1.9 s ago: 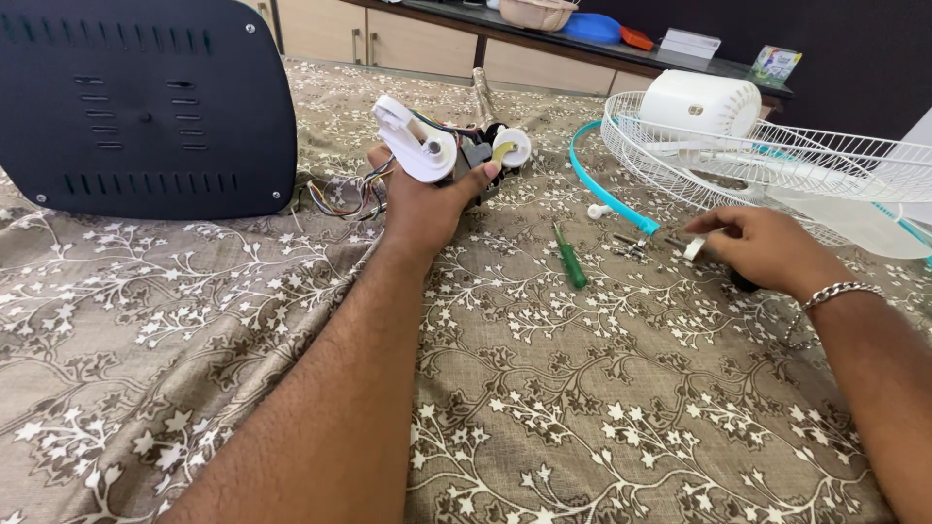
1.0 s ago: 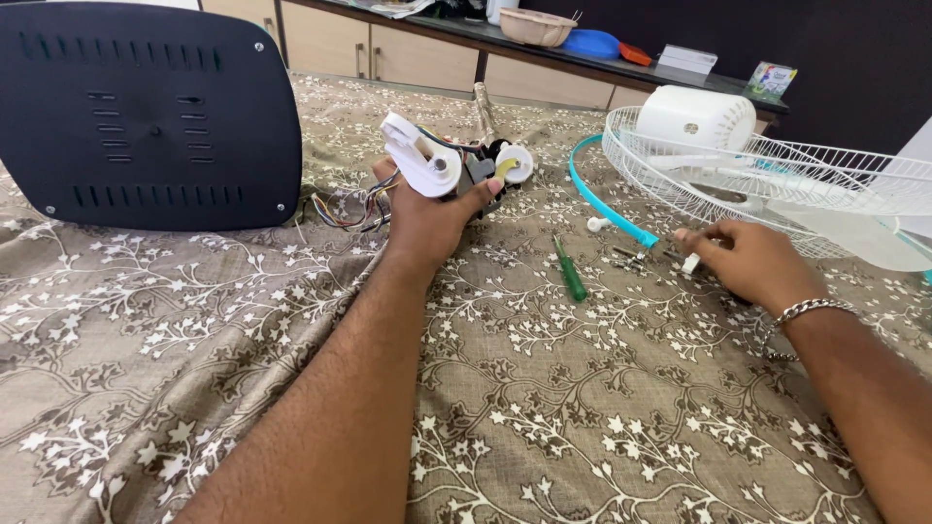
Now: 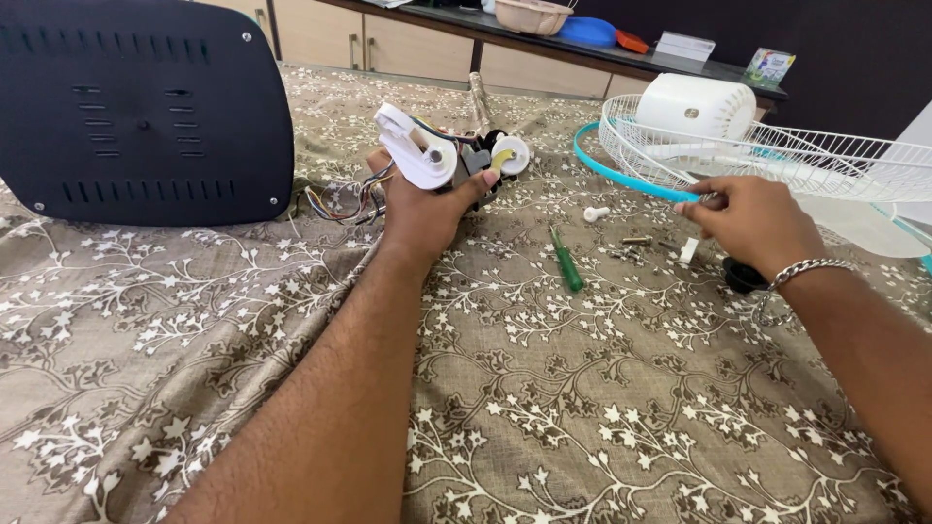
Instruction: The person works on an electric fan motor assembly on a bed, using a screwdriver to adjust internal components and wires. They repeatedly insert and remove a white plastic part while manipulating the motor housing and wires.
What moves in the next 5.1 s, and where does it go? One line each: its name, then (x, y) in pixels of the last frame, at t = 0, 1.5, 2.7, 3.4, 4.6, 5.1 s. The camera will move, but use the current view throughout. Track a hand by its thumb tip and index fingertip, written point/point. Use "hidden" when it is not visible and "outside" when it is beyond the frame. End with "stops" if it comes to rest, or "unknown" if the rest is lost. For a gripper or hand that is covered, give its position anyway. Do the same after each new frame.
fan motor assembly with white bracket: (460, 157) (467, 165) (467, 163) (470, 165) (480, 174) (496, 187)
teal plastic fan guard ring: (600, 170) (591, 189) stops
left hand: (492, 181)/(460, 154) (505, 196)/(477, 169) (505, 194)/(467, 160) (508, 196)/(471, 162) (513, 219)/(480, 169) (517, 226)/(502, 192)
right hand: (679, 211)/(695, 203) (516, 252)/(523, 241) (639, 250)/(638, 245) (650, 230)/(653, 225) (551, 258)/(547, 196) (523, 267)/(523, 214)

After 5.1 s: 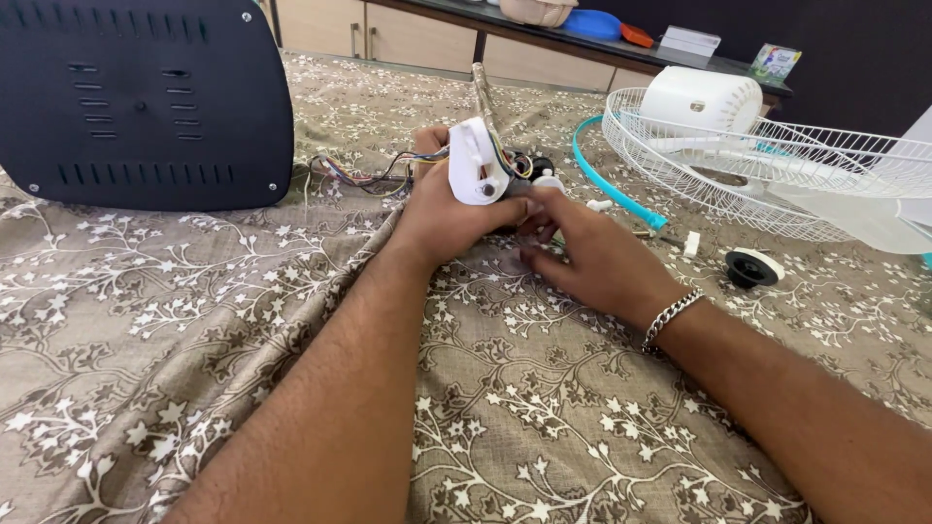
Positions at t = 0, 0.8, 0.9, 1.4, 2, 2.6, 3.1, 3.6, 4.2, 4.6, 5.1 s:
fan motor assembly with white bracket: (498, 172) (472, 176) (469, 173) (462, 181) (461, 178) (466, 176) (468, 173) (471, 168) (466, 158) stops
left hand: (519, 212)/(504, 177) (476, 147)/(426, 145) (461, 134)/(415, 141) (438, 129)/(398, 146) (431, 131)/(372, 163) (429, 130)/(417, 146) (437, 135)/(426, 152) (479, 164)/(438, 152) (485, 152)/(395, 145) (485, 151)/(397, 151) (483, 153)/(400, 152)
right hand: (525, 253)/(525, 199) (532, 238)/(546, 196) (534, 237)/(546, 199) (532, 247)/(528, 201) (522, 269)/(519, 195) (526, 272)/(530, 190) (523, 270)/(535, 188) (523, 266)/(544, 180) (501, 270)/(494, 231) (477, 267)/(452, 240) (593, 177)/(569, 170)

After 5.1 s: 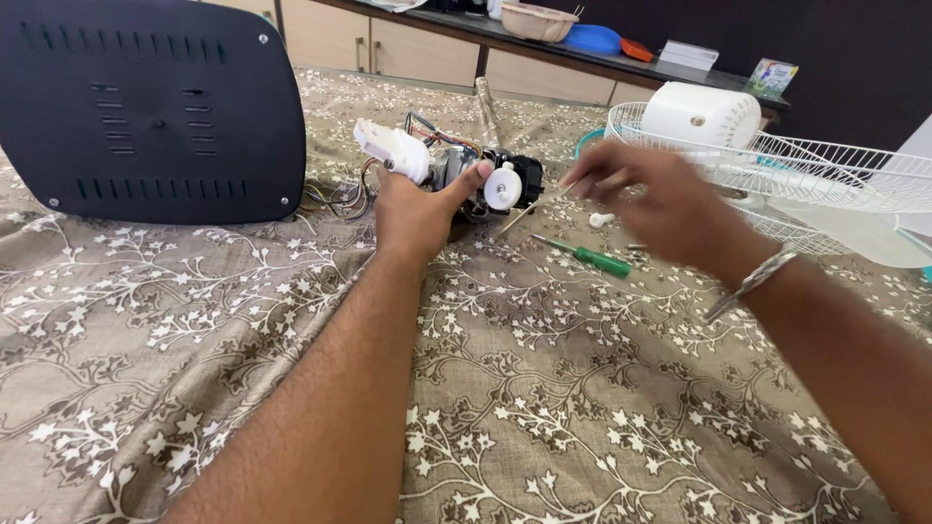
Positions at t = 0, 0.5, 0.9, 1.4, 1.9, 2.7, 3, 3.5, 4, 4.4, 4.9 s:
fan motor assembly with white bracket: (466, 175) (464, 174) (467, 175) (485, 189) (481, 187) (475, 189) (469, 195) (450, 195) (455, 189) (448, 186) (460, 194)
white plastic knob pin: (600, 220) (600, 220) (600, 220) (600, 220) (600, 220) (600, 220) (600, 220) (607, 224) (529, 188) (517, 206) (509, 217)
thin yellowish wire piece: (523, 214) (640, 194) hidden hidden hidden hidden hidden hidden hidden hidden hidden
left hand: (487, 170)/(405, 168) (486, 168)/(403, 164) (488, 171)/(403, 166) (488, 180)/(402, 147) (481, 172)/(401, 152) (468, 181)/(362, 142) (437, 173)/(365, 161) (403, 183)/(365, 198) (523, 220)/(426, 170) (460, 226)/(426, 171) (477, 239)/(446, 173)
right hand: (594, 194)/(571, 187) (664, 200)/(661, 194) (625, 197)/(629, 188) (519, 240)/(534, 183) (614, 213)/(617, 206) (585, 225)/(590, 200) (625, 230)/(605, 199) (606, 229)/(594, 216) (549, 176)/(545, 171) (530, 210)/(533, 204) (521, 224)/(522, 220)

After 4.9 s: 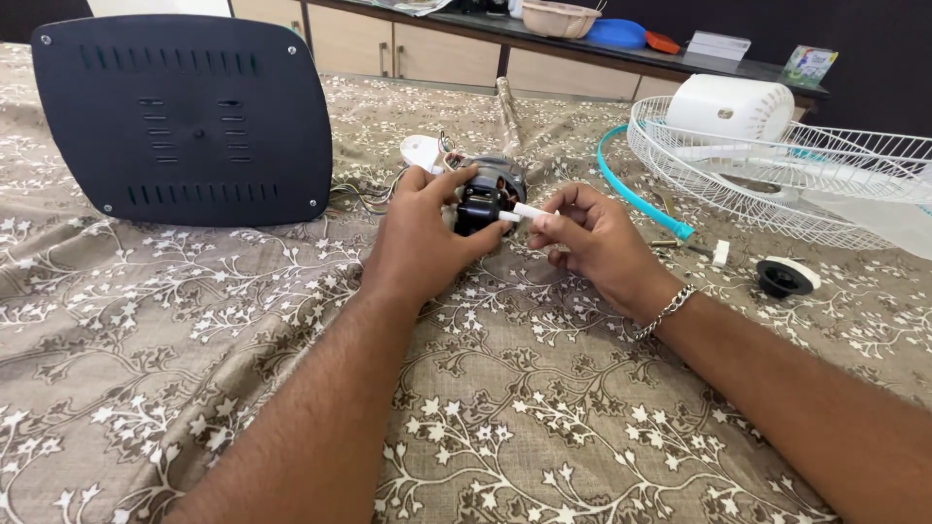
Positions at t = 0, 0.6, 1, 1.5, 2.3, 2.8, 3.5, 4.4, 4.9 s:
left hand: (501, 234)/(470, 170) (511, 233)/(474, 171) (460, 210)/(471, 184) (454, 218)/(461, 192) (456, 215)/(439, 184) (456, 217)/(439, 185) (453, 215)/(434, 184) stops
right hand: (544, 220)/(545, 216) (543, 227)/(536, 220) (540, 227)/(526, 203) (557, 213)/(544, 194) (563, 210)/(557, 221) (560, 211)/(549, 214) (560, 226)/(548, 202) (570, 208)/(552, 202) (567, 223)/(552, 191)

